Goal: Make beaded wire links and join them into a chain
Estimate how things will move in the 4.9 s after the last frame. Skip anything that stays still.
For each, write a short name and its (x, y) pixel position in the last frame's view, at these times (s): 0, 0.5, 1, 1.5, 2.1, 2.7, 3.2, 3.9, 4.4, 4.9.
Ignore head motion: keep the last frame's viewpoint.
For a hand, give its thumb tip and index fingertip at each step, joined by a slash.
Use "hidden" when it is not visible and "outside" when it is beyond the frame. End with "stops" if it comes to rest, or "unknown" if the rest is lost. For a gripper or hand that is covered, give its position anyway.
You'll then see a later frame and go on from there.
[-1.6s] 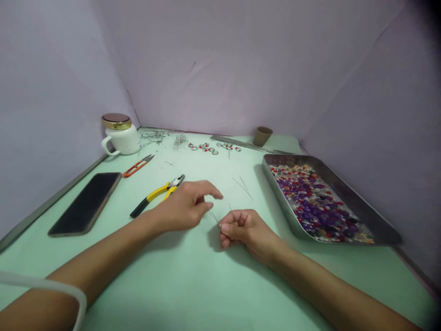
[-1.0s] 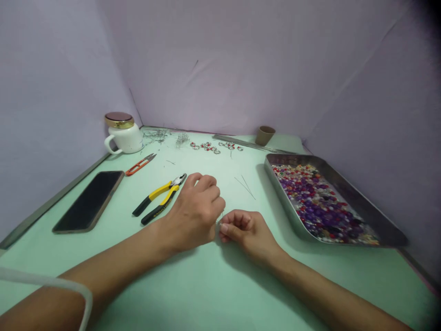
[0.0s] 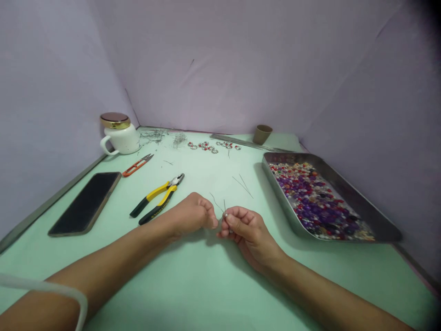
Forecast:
wire link with red and silver beads: (225, 214) (225, 212) (218, 224) (225, 210) (226, 215) (224, 235) (229, 240) (229, 230) (227, 225) (225, 217)
left hand: (214, 224)/(212, 226) (216, 202)/(217, 209) (217, 214)/(215, 226) (221, 211)/(222, 209) (223, 217)/(222, 220) (217, 226)/(221, 232) (227, 233)/(228, 218) (228, 226)/(235, 224) (225, 226)/(230, 227) (224, 218)/(223, 219)
right hand: (226, 216)/(227, 217) (224, 213)/(226, 215) (218, 231)/(219, 235) (224, 212)/(225, 214) (227, 217)/(228, 221) (226, 239)/(230, 240) (234, 243)/(233, 247) (230, 231)/(229, 233) (227, 230)/(232, 230) (223, 220)/(226, 224)

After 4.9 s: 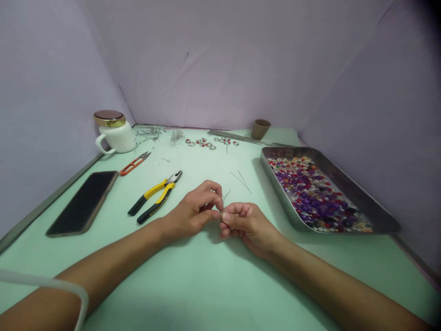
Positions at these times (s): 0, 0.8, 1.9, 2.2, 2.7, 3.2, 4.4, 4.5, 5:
wire link with red and silver beads: (222, 213) (223, 206) (224, 202) (223, 204) (216, 212) (216, 213) (218, 217) (218, 217) (219, 211)
left hand: (221, 214)/(221, 215) (222, 206)/(221, 212) (215, 199)/(217, 199) (214, 208)/(215, 214) (214, 211)/(211, 217) (210, 207)/(209, 213) (213, 212)/(211, 215) (212, 212)/(211, 215) (214, 213)/(215, 209)
right hand: (220, 216)/(224, 219) (221, 210)/(223, 211) (224, 205)/(225, 205) (221, 206)/(223, 207) (216, 217)/(214, 213) (220, 212)/(217, 220) (221, 219)/(218, 220) (222, 218)/(218, 220) (219, 213)/(220, 214)

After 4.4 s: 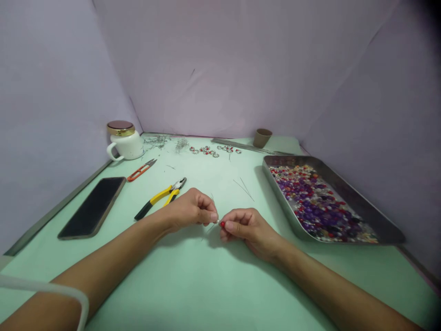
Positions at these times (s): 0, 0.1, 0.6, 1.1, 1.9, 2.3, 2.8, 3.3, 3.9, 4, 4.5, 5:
wire link with red and silver beads: (222, 223) (222, 223) (223, 217) (221, 218) (225, 210) (226, 217) (225, 221) (225, 222) (224, 215) (224, 215) (226, 212) (228, 210)
left hand: (217, 218)/(215, 221) (216, 218)/(215, 221) (218, 219)/(219, 215) (216, 220)/(218, 218) (223, 213)/(223, 213) (224, 216)/(225, 219) (222, 220)/(224, 223) (220, 221)/(224, 224) (222, 214)/(222, 217) (223, 215)/(224, 217) (226, 210)/(225, 219) (222, 211)/(221, 218)
right hand: (225, 225)/(222, 226) (226, 225)/(222, 226) (223, 219)/(223, 220) (222, 221)/(223, 223) (225, 214)/(226, 211) (227, 216)/(227, 216) (226, 219)/(228, 220) (226, 221)/(228, 222) (225, 218)/(225, 213) (224, 219)/(225, 213) (225, 217)/(223, 212) (228, 216)/(227, 212)

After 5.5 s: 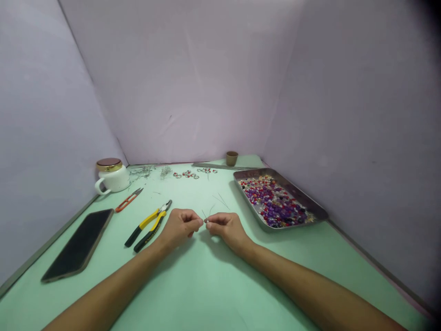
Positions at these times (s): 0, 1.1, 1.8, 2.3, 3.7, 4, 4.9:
wire link with red and silver beads: (206, 222) (208, 212) (209, 220) (212, 220) (213, 223) (213, 225) (209, 223)
left hand: (203, 220)/(200, 228) (211, 206)/(212, 215) (211, 212)/(211, 221) (215, 216)/(214, 224) (215, 218)/(215, 224) (214, 218)/(214, 225) (209, 214)/(210, 222)
right hand: (207, 225)/(206, 223) (210, 214)/(207, 203) (212, 206)/(212, 210) (216, 202)/(217, 211) stops

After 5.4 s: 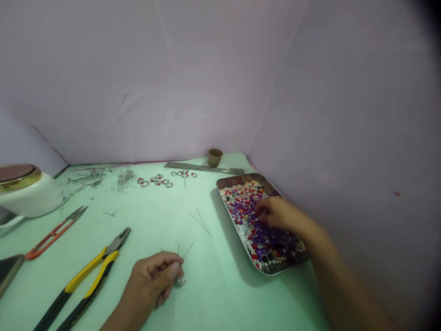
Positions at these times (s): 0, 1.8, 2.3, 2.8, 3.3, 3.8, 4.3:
wire link with red and silver beads: (180, 275) (173, 258) (171, 269) stops
left hand: (180, 262)/(183, 266) (170, 246)/(177, 253) (172, 249)/(178, 257) (173, 251)/(180, 258) (174, 251)/(180, 259) (176, 253)/(183, 260) (177, 254)/(184, 261)

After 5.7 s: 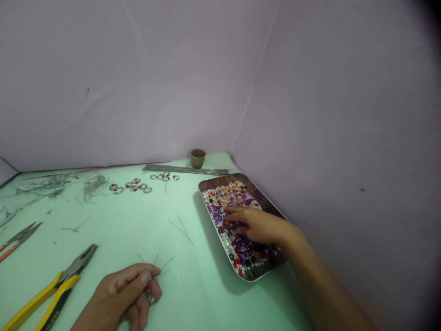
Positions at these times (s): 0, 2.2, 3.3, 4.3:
wire link with red and silver beads: (150, 289) (140, 277) (147, 280) (147, 281)
left hand: (156, 272)/(161, 278) (139, 260)/(149, 264) (150, 264)/(157, 270) (149, 266)/(156, 270)

